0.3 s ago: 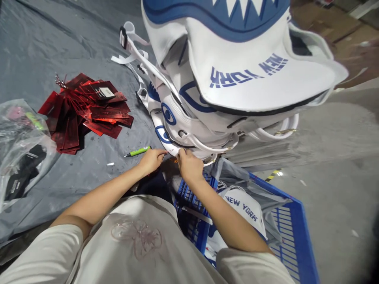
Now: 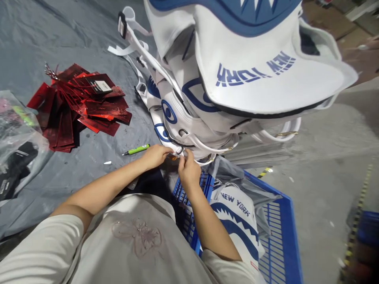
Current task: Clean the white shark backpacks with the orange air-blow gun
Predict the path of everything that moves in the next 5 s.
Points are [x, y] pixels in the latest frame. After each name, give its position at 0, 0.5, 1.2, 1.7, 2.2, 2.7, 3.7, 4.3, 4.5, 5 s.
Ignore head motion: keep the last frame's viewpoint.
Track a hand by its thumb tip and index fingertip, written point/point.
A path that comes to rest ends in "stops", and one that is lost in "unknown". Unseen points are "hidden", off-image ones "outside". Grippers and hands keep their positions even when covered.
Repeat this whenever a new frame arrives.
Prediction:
left hand: [167, 154]/[175, 153] [171, 167]/[175, 156] [181, 164]/[185, 167] [178, 157]/[181, 159] [176, 160]/[176, 160] [177, 159]/[177, 162] [177, 161]/[176, 157] [175, 161]/[173, 158] stops
right hand: [181, 157]/[183, 152] [192, 154]/[189, 152] [186, 154]/[183, 154] [185, 156]/[181, 159] [181, 159]/[178, 163] [180, 158]/[180, 162] [178, 156]/[180, 152] [175, 155]/[179, 152] stops

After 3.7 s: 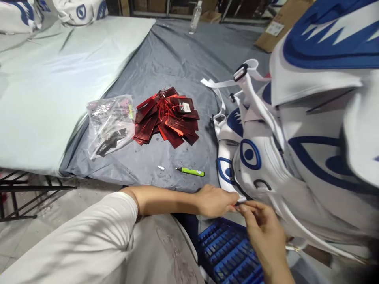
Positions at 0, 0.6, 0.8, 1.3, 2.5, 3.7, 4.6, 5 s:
left hand: [237, 210]/[235, 205] [234, 208]/[231, 204] [232, 207]/[229, 204] [231, 205]/[229, 204] [226, 200]/[228, 193] [139, 124]/[141, 114] [212, 146]/[213, 133] [230, 179]/[236, 176]
right hand: [241, 206]/[245, 203] [239, 203]/[243, 202] [238, 203]/[242, 201] [237, 203]/[243, 201] [237, 200]/[245, 200] [175, 108]/[170, 102] [231, 179]/[222, 181] [256, 191]/[258, 180]

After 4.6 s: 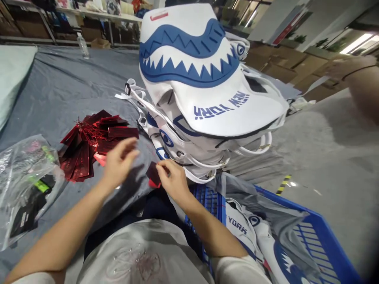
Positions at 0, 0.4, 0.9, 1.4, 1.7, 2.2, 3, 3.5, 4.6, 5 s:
red hang tag: [154, 174] [160, 176] [131, 174] [173, 169] [170, 179] [176, 171] [179, 162] [178, 160] [179, 170] [168, 172]
left hand: [135, 150]/[132, 140] [161, 165]/[164, 160] [165, 163]/[173, 161] [181, 175]/[186, 164] [174, 164]/[174, 158] [181, 162]/[183, 161] [182, 167]/[182, 168] [180, 168]/[178, 169] [183, 168]/[183, 167] [183, 166]/[183, 166]
right hand: [159, 165]/[156, 170] [178, 162]/[177, 154] [184, 165]/[183, 159] [200, 160]/[197, 161] [195, 158]/[194, 159] [187, 160]/[183, 161] [187, 166]/[186, 171] [186, 167]/[186, 172] [184, 163]/[185, 161] [183, 161]/[186, 159]

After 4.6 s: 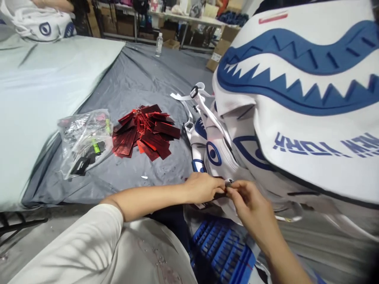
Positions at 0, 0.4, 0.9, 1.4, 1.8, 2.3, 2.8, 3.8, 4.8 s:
red hang tag: [219, 192] [206, 189] [209, 189] [201, 190] [202, 189] [216, 195] stops
red hang tag: hidden hidden hidden hidden hidden hidden [163, 121] [214, 199] [230, 205]
left hand: [225, 193]/[224, 192] [226, 192]/[225, 191] [228, 193]/[228, 190] [228, 190]/[227, 188] [226, 187]/[225, 186] [141, 117]/[135, 110] [144, 107]/[143, 108] [259, 186]/[272, 190] [266, 180]/[263, 183]
right hand: [231, 189]/[232, 187] [230, 187]/[233, 185] [231, 186]/[235, 185] [231, 185]/[236, 185] [231, 184]/[237, 181] [148, 131]/[150, 125] [195, 136]/[191, 137] [331, 223]/[323, 208] [339, 222]/[320, 205]

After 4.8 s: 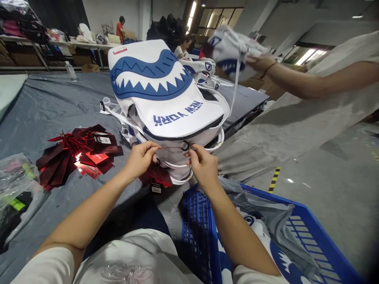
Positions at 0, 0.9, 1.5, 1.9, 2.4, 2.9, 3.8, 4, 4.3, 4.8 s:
red hang tag: [150, 175] [170, 172] [175, 168] [169, 171] [172, 173] [171, 173] [173, 170] stops
left hand: [157, 148]/[160, 150] [165, 156]/[165, 151] [179, 155]/[180, 154] [176, 159]/[178, 159] [175, 160]/[174, 160] [174, 160]/[175, 162] [174, 160]/[176, 160] [175, 161]/[175, 160] [176, 161]/[177, 162] [175, 160]/[173, 162]
right hand: [191, 150]/[186, 147] [198, 139]/[201, 138] [186, 151]/[184, 154] [183, 156]/[180, 161] [181, 160]/[181, 166] [180, 157]/[179, 162] [182, 154]/[181, 151] [181, 153]/[180, 151] [182, 154]/[181, 152] [183, 156]/[182, 153]

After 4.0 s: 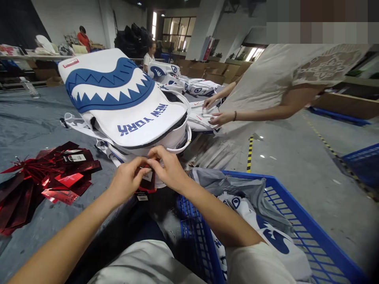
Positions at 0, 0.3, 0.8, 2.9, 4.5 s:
red hang tag: [147, 178] [150, 178] [148, 176] [143, 128] hidden
left hand: [146, 168]/[147, 168] [147, 168]/[149, 169] [146, 168]/[146, 169] [148, 116]/[150, 104] unknown

